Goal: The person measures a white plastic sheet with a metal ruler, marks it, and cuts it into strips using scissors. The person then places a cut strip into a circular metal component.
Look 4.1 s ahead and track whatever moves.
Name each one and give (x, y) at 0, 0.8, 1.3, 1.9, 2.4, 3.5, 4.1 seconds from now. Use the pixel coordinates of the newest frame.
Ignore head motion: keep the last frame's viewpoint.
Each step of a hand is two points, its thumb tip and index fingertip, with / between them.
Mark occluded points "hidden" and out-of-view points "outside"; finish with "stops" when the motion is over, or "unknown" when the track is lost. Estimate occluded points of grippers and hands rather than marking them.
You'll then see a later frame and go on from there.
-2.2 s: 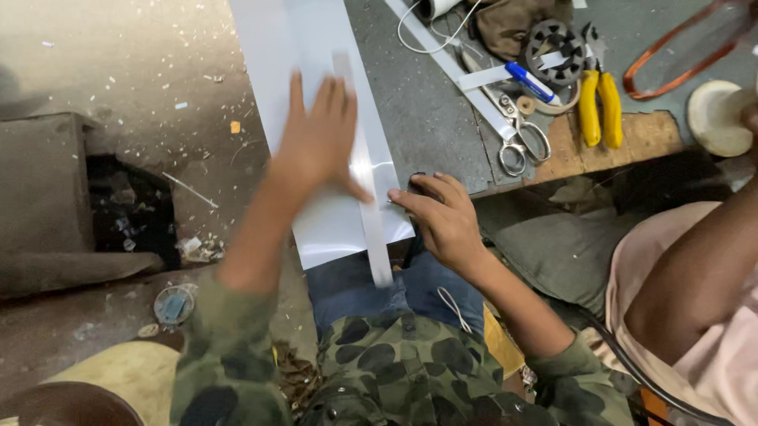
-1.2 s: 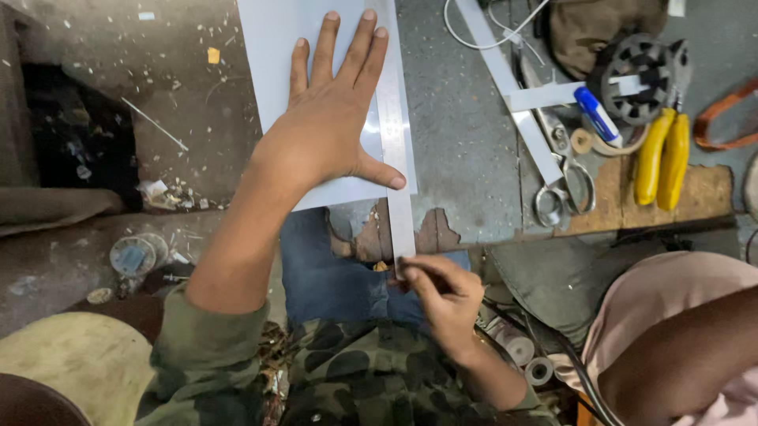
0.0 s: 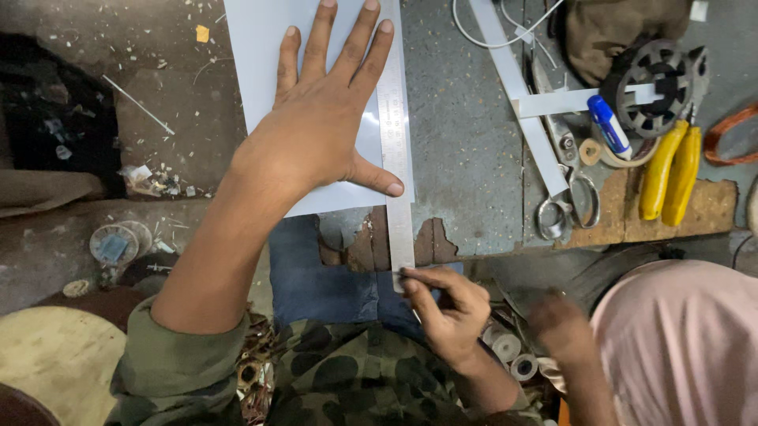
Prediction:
white plastic sheet: (314, 59) (314, 59) (314, 59) (314, 59) (314, 59) (343, 153) outside
metal ruler: (396, 142) (384, 187) (384, 187) (384, 187) (384, 187) (479, 171) (467, 164)
small cutter blade: (415, 312) (412, 7) (408, 165) outside hidden hidden hidden
left hand: (395, 204)/(383, 27) (389, 206)/(383, 34) (393, 196)/(383, 44) (393, 201)/(387, 29) (397, 204)/(393, 42) (399, 279)/(417, 226) (316, 393)/(312, 368)
right hand: (415, 279)/(415, 269) (420, 11)/outside (421, 182)/(411, 159) outside (420, 64)/(423, 71) (479, 286)/(496, 284) (343, 374)/(362, 374)

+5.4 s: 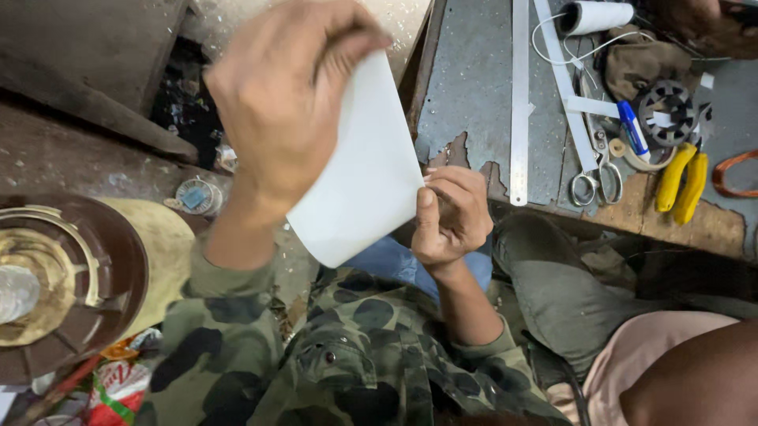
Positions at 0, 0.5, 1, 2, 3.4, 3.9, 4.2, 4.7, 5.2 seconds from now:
white plastic sheet: (361, 166) (295, 52) outside (451, 30) (434, 54) (432, 47) (432, 47) (442, 34) (449, 5)
metal ruler: (520, 95) (520, 95) (511, 112) (568, 182) (516, 142) (514, 145) (524, 61) (515, 179) (507, 247)
right hand: (424, 184)/(431, 181) (440, 214)/(447, 212) (490, 208)/(508, 183) (542, 193)/(588, 136) (498, 98)/(497, 37) (499, 105)/(497, 43) (516, 4)/outside (499, 130)/(499, 66) (491, 212)/(492, 139)

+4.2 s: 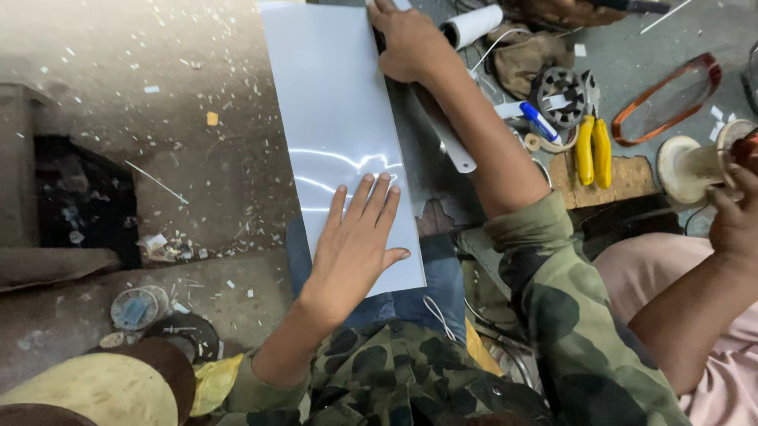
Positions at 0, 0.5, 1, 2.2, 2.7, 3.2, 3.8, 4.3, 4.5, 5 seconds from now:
white plastic sheet: (341, 144) (342, 126) (336, 87) (361, 141) (367, 144) (360, 129) stops
metal ruler: (424, 95) (469, 233) (494, 312) (394, 156) (398, 159) (397, 151) (396, 151) (394, 151) (397, 151) (376, 93)
small white plastic template piece: hidden hidden hidden hidden hidden (450, 195) (414, 170) (423, 151) (417, 115) (419, 117)
left hand: (407, 257)/(395, 187) (407, 226)/(393, 161) (388, 154)/(373, 91) (404, 204)/(385, 129) (406, 212)/(384, 125) (409, 214)/(384, 119) (408, 212)/(385, 120) (410, 213)/(384, 120) (404, 214)/(383, 120) (380, 162)/(361, 47)
right hand: (397, 57)/(375, 2) (435, 194)/(410, 138) (461, 277)/(434, 210) outside outside (451, 195)/(457, 190) (432, 204)/(412, 173) (437, 195)/(417, 156) (432, 155)/(410, 119) (432, 160)/(409, 122)

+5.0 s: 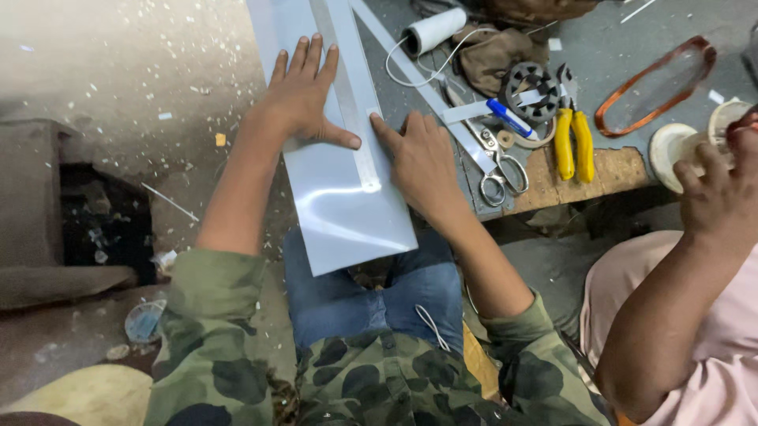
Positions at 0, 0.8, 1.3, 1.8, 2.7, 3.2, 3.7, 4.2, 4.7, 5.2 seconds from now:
white plastic sheet: (332, 124) (331, 187) (341, 162) stops
metal ruler: (346, 89) (349, 148) (354, 137) (352, 134) (353, 134) (352, 135) (352, 134) (368, 127) stops
small white plastic template piece: (373, 112) (343, 66) (346, 64) (345, 64) (346, 63) (344, 63) (347, 61) (366, 44) (365, 43) (363, 39)
left hand: (354, 156)/(330, 45) (354, 175)/(324, 70) (361, 177)/(326, 75) (362, 171)/(326, 74) (362, 176)/(326, 75) (361, 177)/(324, 76) (360, 177)/(326, 73) (364, 160)/(335, 61) (362, 160)/(337, 56) (358, 156)/(335, 47)
right hand: (401, 152)/(375, 116) (352, 98)/(343, 66) (352, 99)/(346, 66) (351, 98)/(346, 66) (351, 98)/(347, 64) (351, 99)/(347, 66) (354, 99)/(350, 65) (364, 86)/(364, 48) (362, 83)/(363, 46) (359, 78)/(360, 42)

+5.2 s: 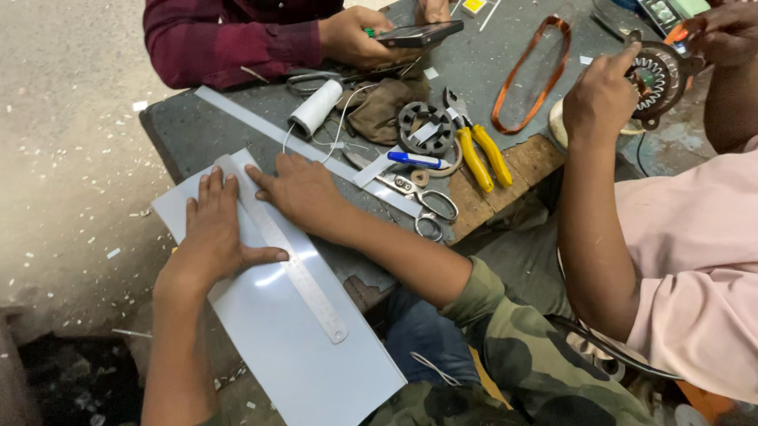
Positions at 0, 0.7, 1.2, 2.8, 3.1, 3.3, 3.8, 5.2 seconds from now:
small white plastic template piece: (248, 164) (245, 163) (243, 161) (292, 230) (296, 234) (297, 236) (302, 242) hidden
right hand: (258, 199)/(247, 167) (264, 201)/(251, 173) (259, 187)/(247, 162) (308, 263)/(294, 232) (312, 266)/(299, 235) (314, 269)/(299, 238) (317, 268)/(307, 238) (329, 223)/(336, 214)

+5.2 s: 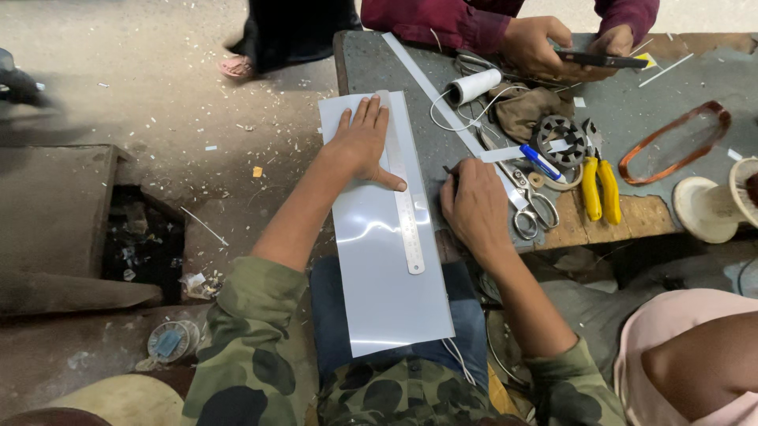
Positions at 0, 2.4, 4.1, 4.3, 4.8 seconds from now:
small cutter blade: (450, 170) (415, 171) (424, 181) (443, 168) (446, 162)
left hand: (400, 198)/(381, 107) (402, 191)/(385, 111) (401, 189)/(381, 132) (403, 192)/(387, 105) (406, 187)/(382, 103)
right hand: (448, 177)/(458, 172) (422, 171)/(415, 163) (434, 192)/(427, 180) (441, 176)/(436, 159) (455, 166)/(456, 156)

